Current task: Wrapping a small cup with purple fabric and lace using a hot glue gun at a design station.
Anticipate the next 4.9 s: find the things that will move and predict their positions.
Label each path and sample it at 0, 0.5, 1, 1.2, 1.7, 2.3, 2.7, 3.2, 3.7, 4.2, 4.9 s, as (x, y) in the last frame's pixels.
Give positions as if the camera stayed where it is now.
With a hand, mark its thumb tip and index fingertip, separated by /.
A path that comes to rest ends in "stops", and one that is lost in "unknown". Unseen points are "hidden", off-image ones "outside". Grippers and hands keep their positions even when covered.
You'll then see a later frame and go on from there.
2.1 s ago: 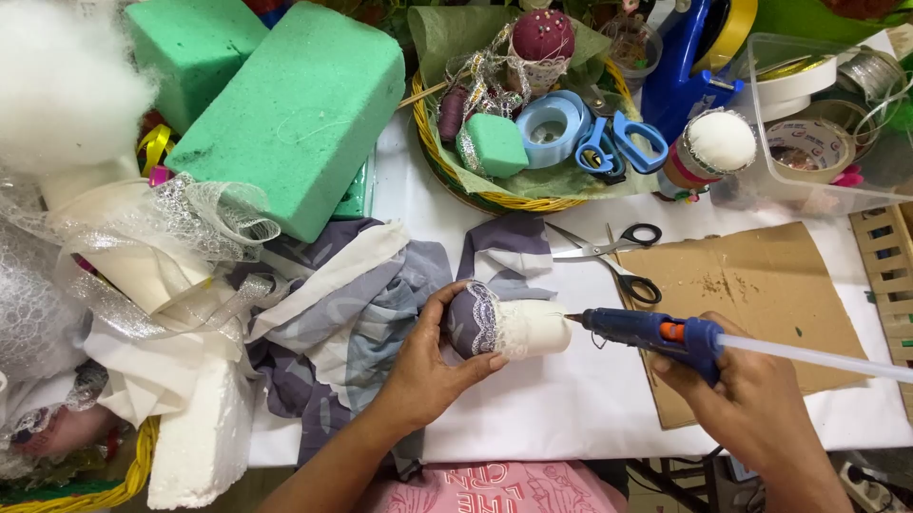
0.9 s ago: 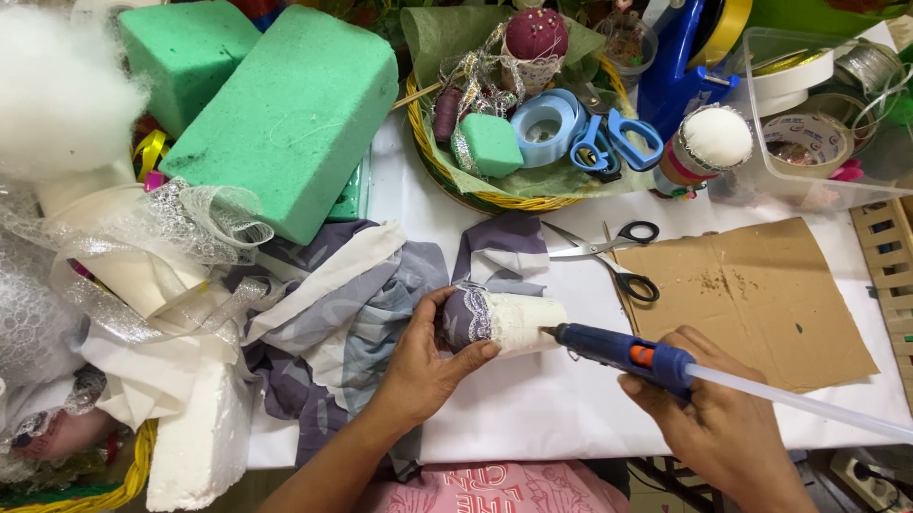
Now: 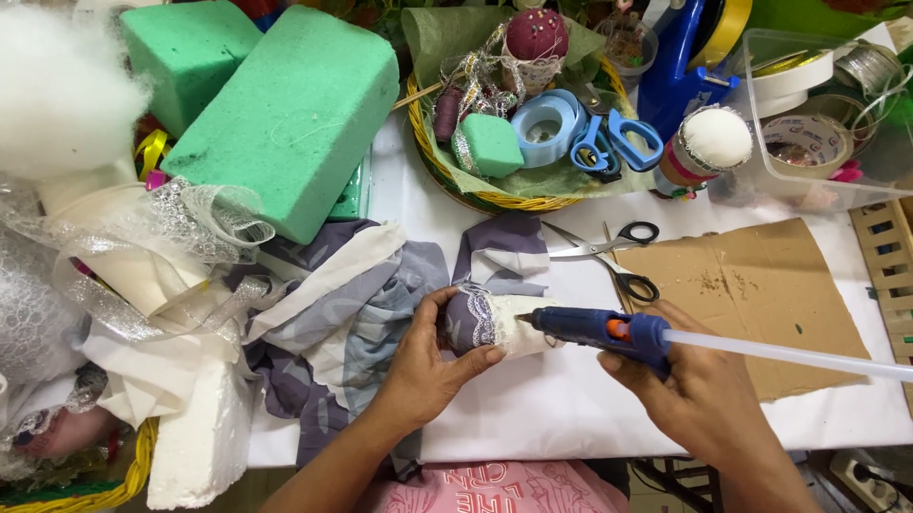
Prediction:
white cup with purple top and lace trim: (498, 323) (507, 324) (508, 338) (514, 355) (498, 382) (488, 354) (479, 329) (460, 307) (458, 294) (470, 291) (482, 292)
blue hot glue gun: (613, 332) (755, 338) (792, 298) stops
purple patterned fabric piece: (502, 252) (502, 252) (502, 252) (502, 252) (474, 288) (601, 271) (615, 309) (582, 323) (533, 329) (528, 320) (530, 317)
left hand: (496, 350)/(461, 293) (497, 350)/(462, 292) (497, 364)/(466, 300) (497, 382)/(471, 316) (477, 405)/(458, 334) (478, 384)/(450, 300) (476, 365)/(445, 283) (466, 346)/(432, 268) (471, 333)/(425, 255) (478, 330)/(430, 255) (484, 329)/(439, 264)
right hand: (609, 357)/(623, 351) (729, 359)/(741, 396) (806, 335)/(810, 319) (773, 321)/(776, 319) (469, 284)/(460, 257) (662, 254)/(644, 246) (705, 316)/(683, 311) (665, 375)/(656, 371) (582, 423)/(574, 417) (559, 424)/(551, 427) (540, 414)/(529, 415)

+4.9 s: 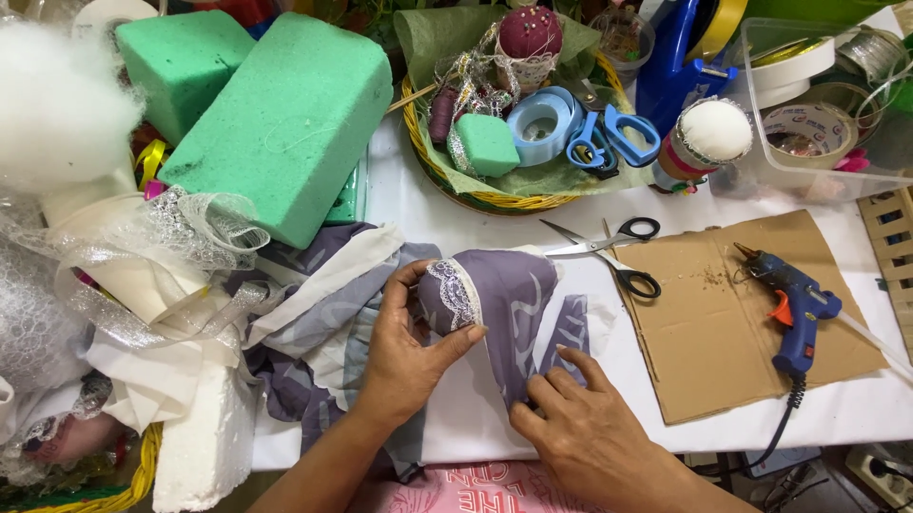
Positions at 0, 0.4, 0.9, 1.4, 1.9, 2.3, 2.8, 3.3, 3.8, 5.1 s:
purple patterned fabric piece: (525, 316) (523, 315) (519, 321) (526, 324) (522, 329) (527, 327) (524, 320) (511, 291) (513, 295) (518, 297)
left hand: (480, 329)/(435, 266) (480, 334)/(439, 273) (464, 330)/(431, 265) (475, 343)/(440, 271) (465, 342)/(441, 274) (460, 344)/(438, 276) (465, 339)/(435, 272) (467, 327)/(427, 247) (465, 328)/(431, 254) (464, 319)/(457, 266)
right hand: (539, 413)/(528, 414) (533, 398)/(521, 401) (538, 403)/(547, 393) (588, 305)/(597, 311) (600, 305)/(595, 305) (610, 300)/(608, 305) (620, 293)/(603, 277) (536, 359)/(566, 307) (526, 336)/(514, 318) (501, 347)/(500, 353)

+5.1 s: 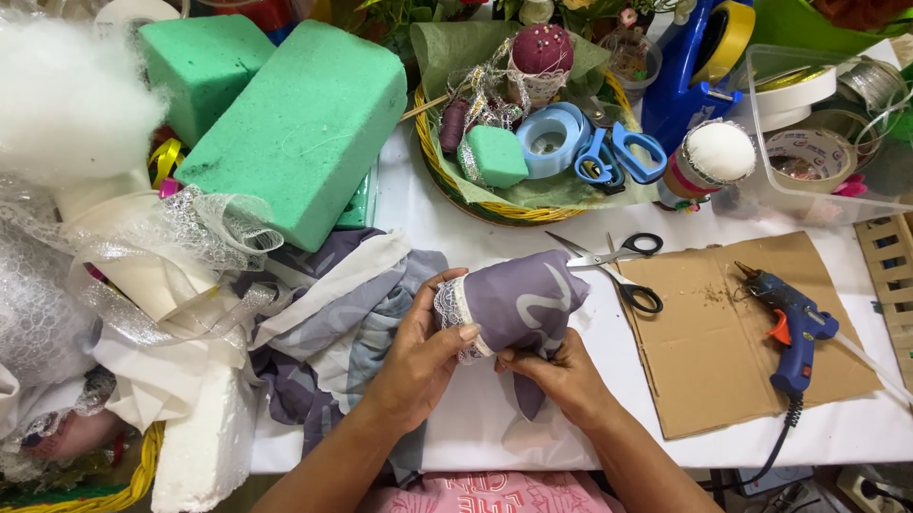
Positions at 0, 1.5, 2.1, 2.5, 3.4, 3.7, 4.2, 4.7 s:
white cup with purple top and lace trim: (499, 304) (495, 314) (491, 329) (483, 301) (490, 296) (490, 294) (500, 316) (509, 329)
purple patterned fabric piece: (525, 306) (528, 320) (524, 331) (519, 312) (519, 305) (519, 301) (531, 324) (540, 340)
left hand: (471, 326)/(465, 273) (479, 363)/(457, 273) (475, 380)/(460, 292) (472, 341)/(449, 276) (454, 307)/(461, 262) (462, 304)/(456, 268) (474, 323)/(463, 301) (501, 384)/(475, 283)
right hand: (504, 355)/(503, 361) (591, 317)/(592, 313) (581, 314)/(586, 321) (621, 299)/(588, 283) (534, 339)/(523, 321) (542, 340)/(537, 333) (537, 383)/(551, 360) (565, 399)/(560, 385)

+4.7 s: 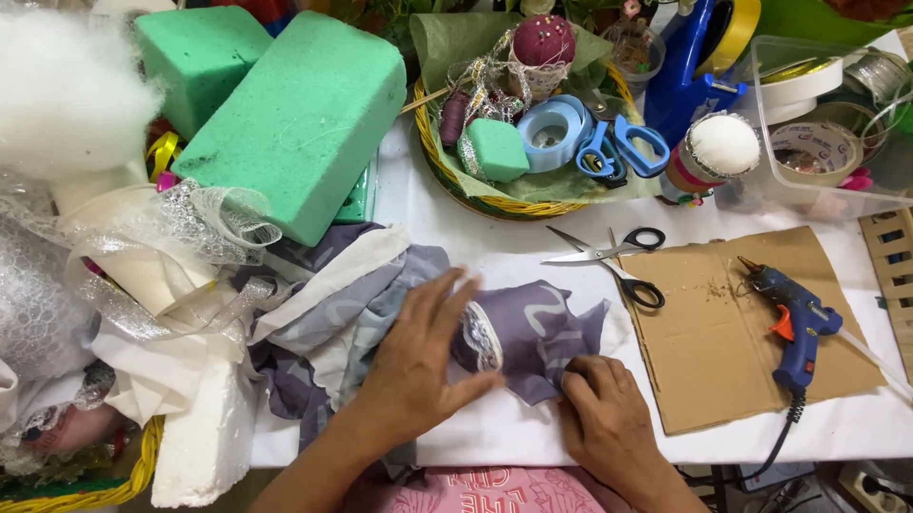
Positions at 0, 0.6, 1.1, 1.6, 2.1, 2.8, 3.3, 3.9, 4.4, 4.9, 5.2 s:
white cup with purple top and lace trim: (511, 325) (501, 339) (499, 338) (501, 333) (500, 332) (500, 335) (498, 338) (495, 339) (494, 335) stops
blue hot glue gun: (797, 305) (797, 305) (797, 305) (797, 308) (815, 307) (693, 323) (583, 329) (579, 332) (591, 338) (600, 382) (620, 390)
purple patterned fabric piece: (542, 336) (523, 278) (498, 263) stops
left hand: (502, 380)/(477, 278) (483, 375)/(477, 309) (498, 388)/(472, 308) (493, 393)/(471, 301) (492, 386)/(470, 300) (482, 388)/(469, 304) (479, 388)/(469, 304) (479, 388)/(470, 305) (480, 387)/(469, 304) (482, 380)/(466, 297) (484, 376)/(465, 295)
right hand: (567, 395)/(561, 381) (539, 275)/(550, 245) (505, 242)/(518, 199) (784, 347)/(817, 370) (811, 355)/(821, 352) (691, 366)/(682, 359) (590, 361)/(590, 340) (587, 364)/(602, 364) (601, 374)/(632, 399) (603, 408)/(629, 419) (613, 416)/(624, 403)

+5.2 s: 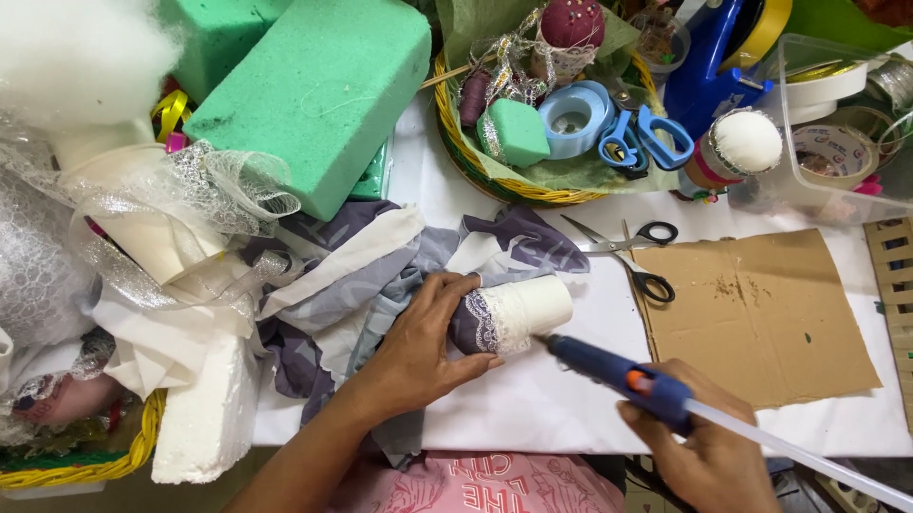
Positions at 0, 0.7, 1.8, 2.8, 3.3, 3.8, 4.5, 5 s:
white cup with purple top and lace trim: (511, 313) (512, 320) (513, 319) (518, 332) (516, 376) (514, 382) (509, 356) (518, 319)
blue hot glue gun: (635, 380) (651, 353) (666, 347) (798, 310) (832, 308) stops
purple patterned fabric piece: (516, 245) (516, 245) (516, 245) (516, 245) (498, 278) (545, 270) (629, 280) (575, 333)
left hand: (497, 361)/(480, 279) (497, 371)/(483, 286) (495, 368)/(484, 287) (503, 380)/(484, 295) (493, 421)/(487, 334) (490, 420)/(484, 341) (491, 398)/(484, 316) (503, 365)/(502, 305)
right hand: (624, 406)/(634, 394) (643, 383)/(652, 365) (658, 384)/(674, 413) (814, 335)/(827, 322) (502, 273)/(505, 221) (572, 219)/(553, 210) (706, 267)/(676, 264) (676, 510)/(654, 494)

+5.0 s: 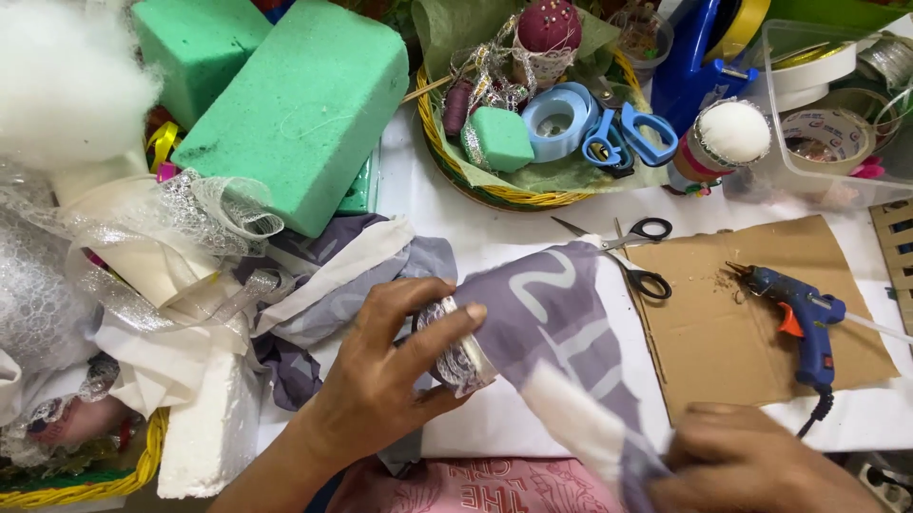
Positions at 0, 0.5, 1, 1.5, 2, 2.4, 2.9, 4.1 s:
white cup with purple top and lace trim: (492, 325) (499, 313) (475, 283) (475, 274) (482, 279) (487, 283) (491, 282) (473, 299)
purple patterned fabric piece: (559, 335) (543, 300) (525, 289) (516, 284) (520, 287) (520, 292) (523, 291) (509, 304)
left hand: (482, 371)/(473, 312) (474, 337)/(491, 321) (476, 324)/(459, 275) (470, 312)/(443, 254) (478, 330)/(449, 252) (477, 337)/(449, 256) (485, 336)/(462, 256) (468, 340)/(441, 268)
right hand: (660, 511)/(642, 495) (613, 338)/(604, 267) (547, 350)/(533, 340) (525, 367)/(535, 374) (507, 357)/(513, 362) (495, 348)/(502, 356) (491, 342)/(500, 355) (565, 313)/(566, 306)

